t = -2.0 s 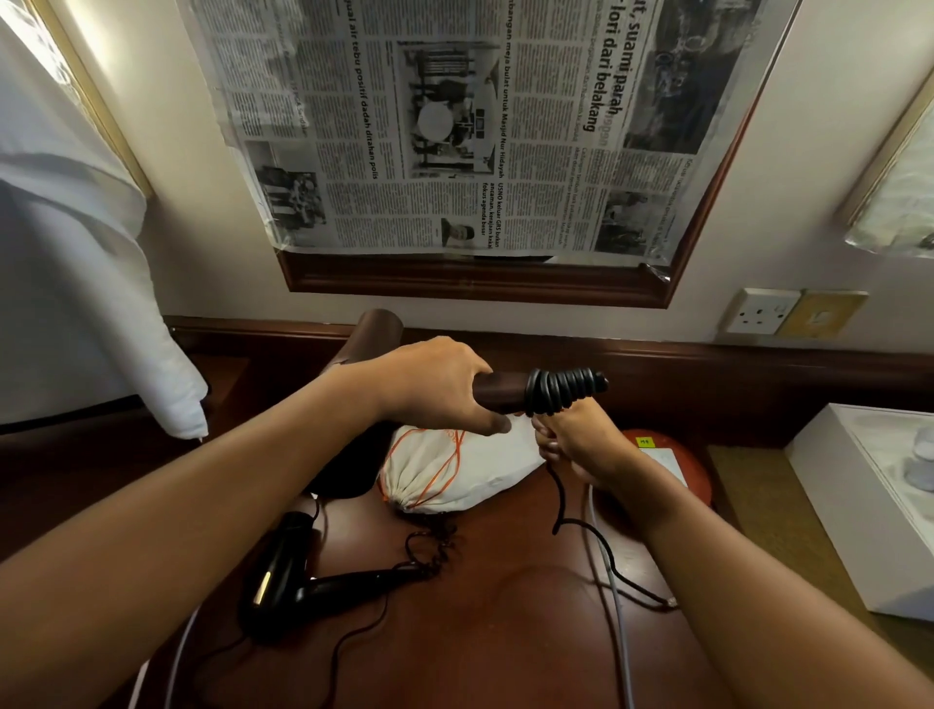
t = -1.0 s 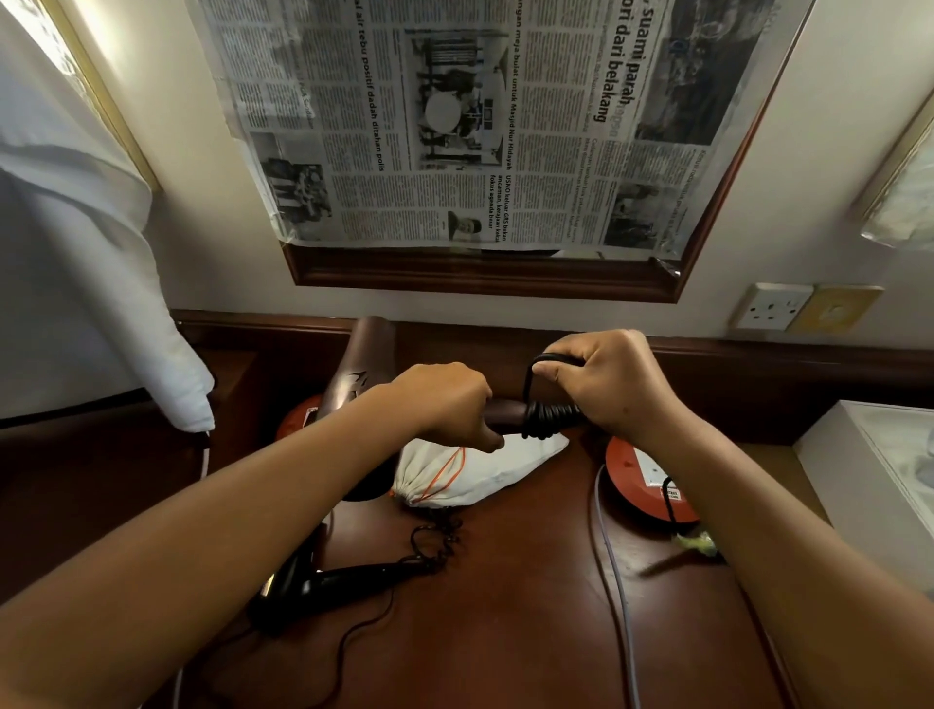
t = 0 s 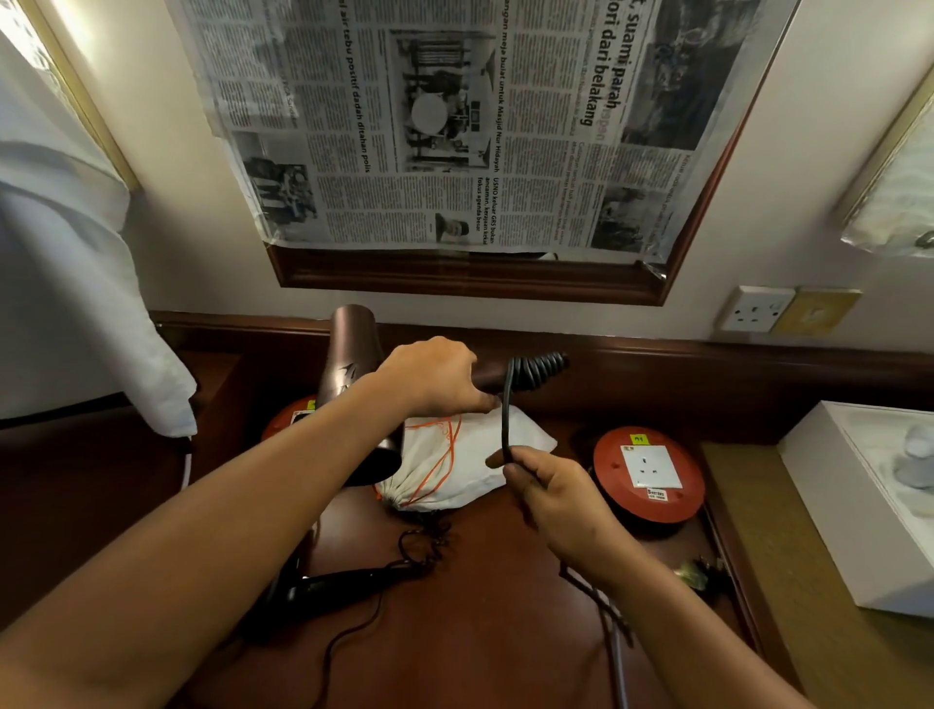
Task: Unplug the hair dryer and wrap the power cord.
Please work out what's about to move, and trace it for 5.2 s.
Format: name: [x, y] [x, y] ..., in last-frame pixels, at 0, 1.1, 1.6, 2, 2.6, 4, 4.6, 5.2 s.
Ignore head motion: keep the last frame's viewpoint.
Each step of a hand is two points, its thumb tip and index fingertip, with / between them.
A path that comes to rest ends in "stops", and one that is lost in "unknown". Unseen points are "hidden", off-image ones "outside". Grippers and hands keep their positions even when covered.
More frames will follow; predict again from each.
bronze hair dryer with cord: [350, 368] [353, 357] [365, 377] [376, 383] [447, 389] [401, 407] [420, 401] [424, 409]
left hand: [504, 398]/[465, 388] [501, 413]/[482, 395] [492, 437]/[479, 417] [502, 445]/[489, 426] [467, 386]/[452, 347] [397, 414]/[352, 374] [414, 406]/[370, 371] [413, 409]/[381, 371]
right hand: [507, 463]/[488, 469] [536, 410]/[530, 413] [531, 380]/[527, 386] [518, 451]/[528, 401] [561, 439]/[575, 407] [531, 456]/[520, 446] [536, 452]/[526, 489] [541, 438]/[559, 476]

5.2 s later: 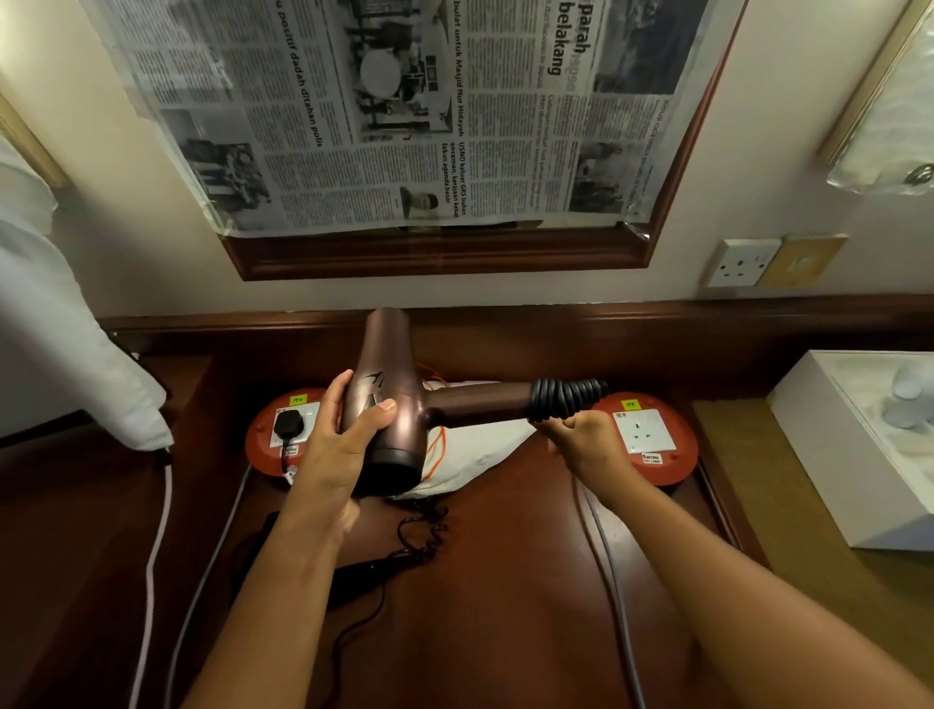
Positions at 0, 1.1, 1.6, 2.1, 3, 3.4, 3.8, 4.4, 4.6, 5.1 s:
bronze hair dryer with cord: [406, 401] [423, 413] [414, 408] [409, 391] [406, 362] [393, 365] [380, 376] [378, 380] [384, 380] [391, 380]
left hand: [394, 403]/[356, 365] [424, 421]/[385, 370] [421, 413]/[370, 367] [419, 401]/[363, 349] [403, 365]/[348, 333] [386, 363]/[331, 332] [366, 372]/[318, 343] [362, 372]/[331, 339] [368, 376]/[337, 342] [393, 382]/[342, 340]
right hand: [531, 417]/[553, 454] [568, 374]/[565, 380] [553, 376]/[563, 384] [553, 387]/[554, 400] [539, 401]/[534, 449] [525, 401]/[513, 429] [512, 382]/[502, 402] [569, 352]/[547, 348] [538, 330]/[539, 334] [535, 306]/[528, 297]

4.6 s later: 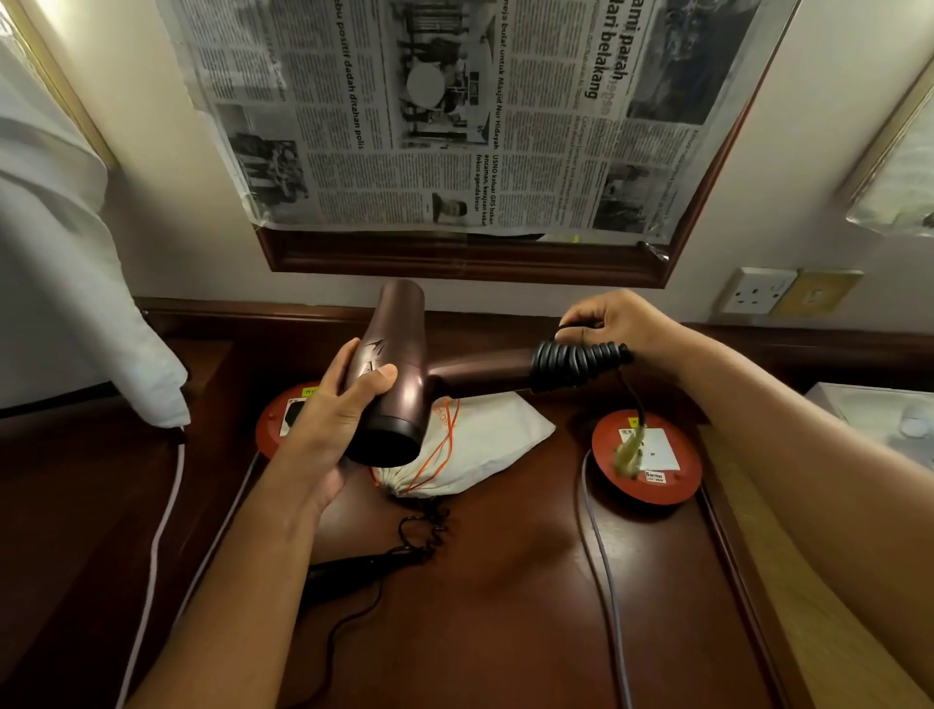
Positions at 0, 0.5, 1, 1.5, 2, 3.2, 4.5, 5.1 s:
bronze hair dryer with cord: [407, 374] [413, 375] [407, 363] [405, 360] [415, 358] [418, 387] [437, 385] [444, 382]
left hand: [393, 368]/[364, 334] [417, 376]/[368, 333] [409, 367]/[357, 325] [411, 366]/[351, 328] [419, 361]/[363, 325] [402, 378]/[376, 335] [441, 394]/[390, 347] [443, 379]/[393, 355]
right hand: [557, 338]/[558, 342] [558, 314]/[551, 305] [543, 336]/[535, 334] [547, 401]/[536, 364] [535, 415]/[530, 449] [574, 423]/[580, 434] [558, 393]/[564, 405] [556, 412]/[561, 396]

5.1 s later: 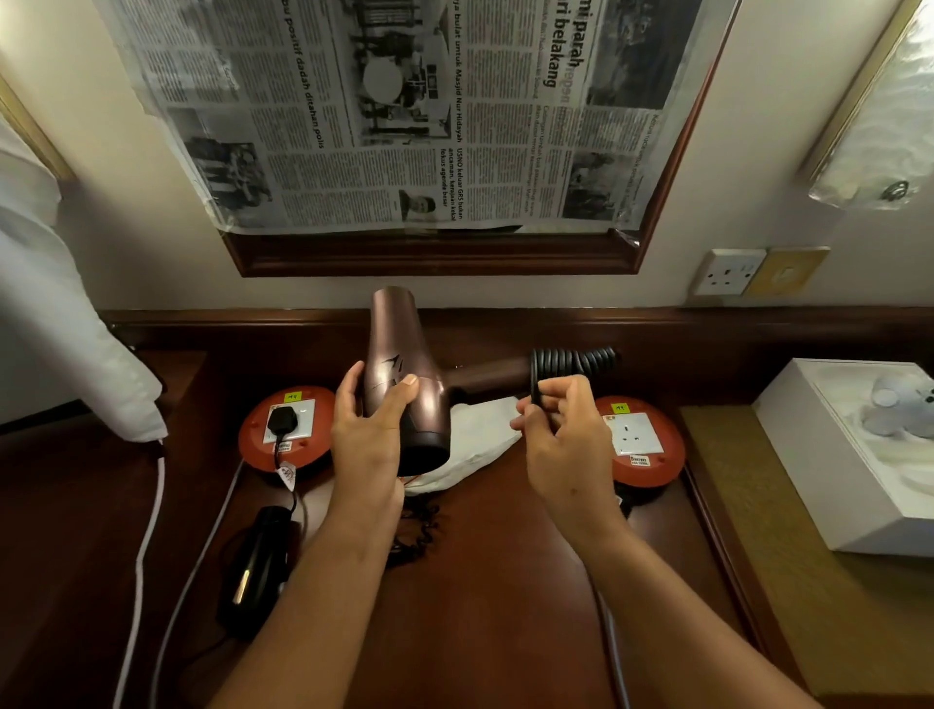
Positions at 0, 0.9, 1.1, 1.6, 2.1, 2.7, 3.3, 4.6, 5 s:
bronze hair dryer with cord: [417, 380] [430, 397] [438, 405] [457, 433] [489, 484] [520, 546] [510, 541] [502, 512] [502, 512]
left hand: [415, 378]/[365, 356] [425, 394]/[402, 348] [425, 408]/[408, 359] [456, 446]/[432, 393] [490, 498]/[463, 450] [516, 562]/[494, 517] [504, 559]/[487, 510] [479, 532]/[468, 497] [404, 496]/[396, 468]
right hand: [529, 403]/[533, 388] [560, 427]/[556, 433] [554, 435]/[540, 435] [579, 460]/[551, 441] [561, 526]/[558, 481] [552, 612]/[546, 562] [537, 604]/[541, 547] [532, 536]/[541, 506] [463, 488]/[474, 458]

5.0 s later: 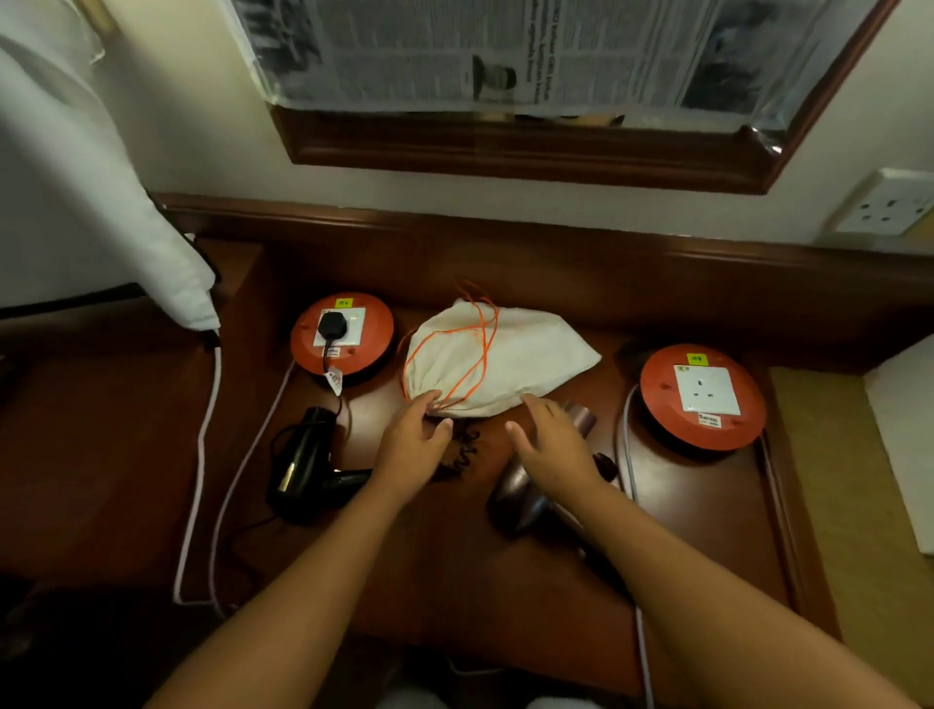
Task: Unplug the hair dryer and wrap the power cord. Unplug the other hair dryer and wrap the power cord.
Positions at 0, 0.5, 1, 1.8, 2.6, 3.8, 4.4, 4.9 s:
left hand: [445, 420]/[439, 390] [337, 344]/[335, 321] [330, 328]/[325, 306] [332, 331]/[328, 313] [332, 331]/[328, 312] [329, 343]/[326, 305] [328, 352]/[326, 309] [328, 352]/[326, 309]
right hand: [507, 421]/[523, 391] [370, 341]/[384, 321] [355, 338]/[352, 319] [350, 332]/[352, 316] [352, 330]/[353, 315] [340, 343]/[330, 308] stops

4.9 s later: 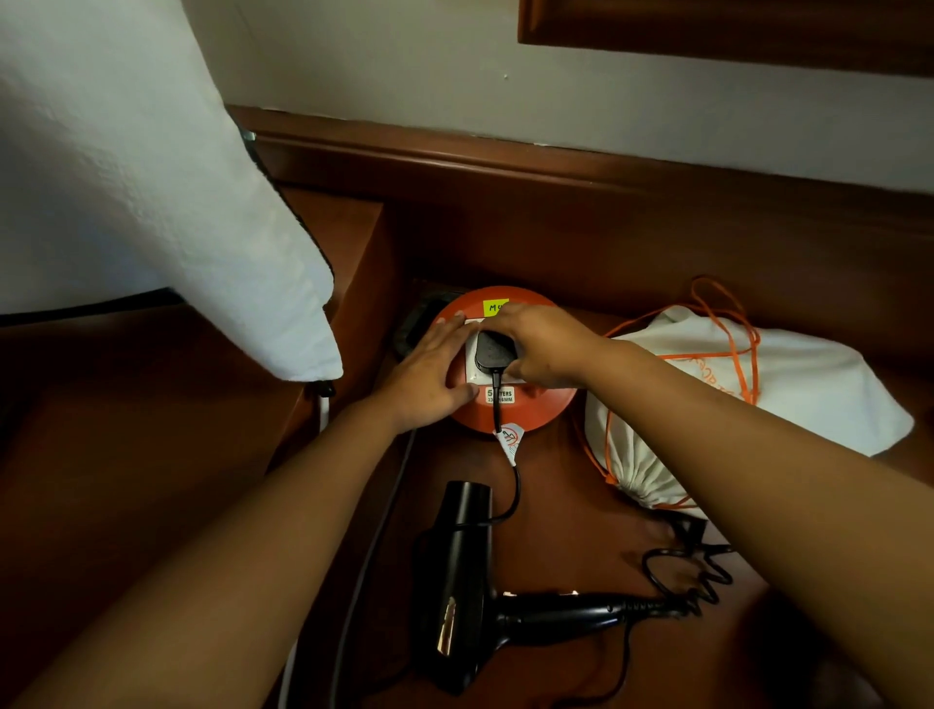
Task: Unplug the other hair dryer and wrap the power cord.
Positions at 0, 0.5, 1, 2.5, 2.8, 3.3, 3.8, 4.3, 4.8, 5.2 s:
black hair dryer with cord: [473, 602] [473, 602] [473, 602] [468, 588] [476, 590] [484, 674] outside [527, 641] outside outside
left hand: [478, 385]/[473, 314] [477, 386]/[473, 315] [477, 386]/[475, 315] [485, 598]/[419, 575] [512, 642]/[424, 558] outside/[456, 653] outside outside/[387, 601] unknown
right hand: [504, 366]/[474, 319] [503, 367]/[473, 317] [505, 369]/[474, 320] [580, 493]/[617, 510] [599, 506]/[609, 549] [617, 630]/[610, 563] outside outside unknown

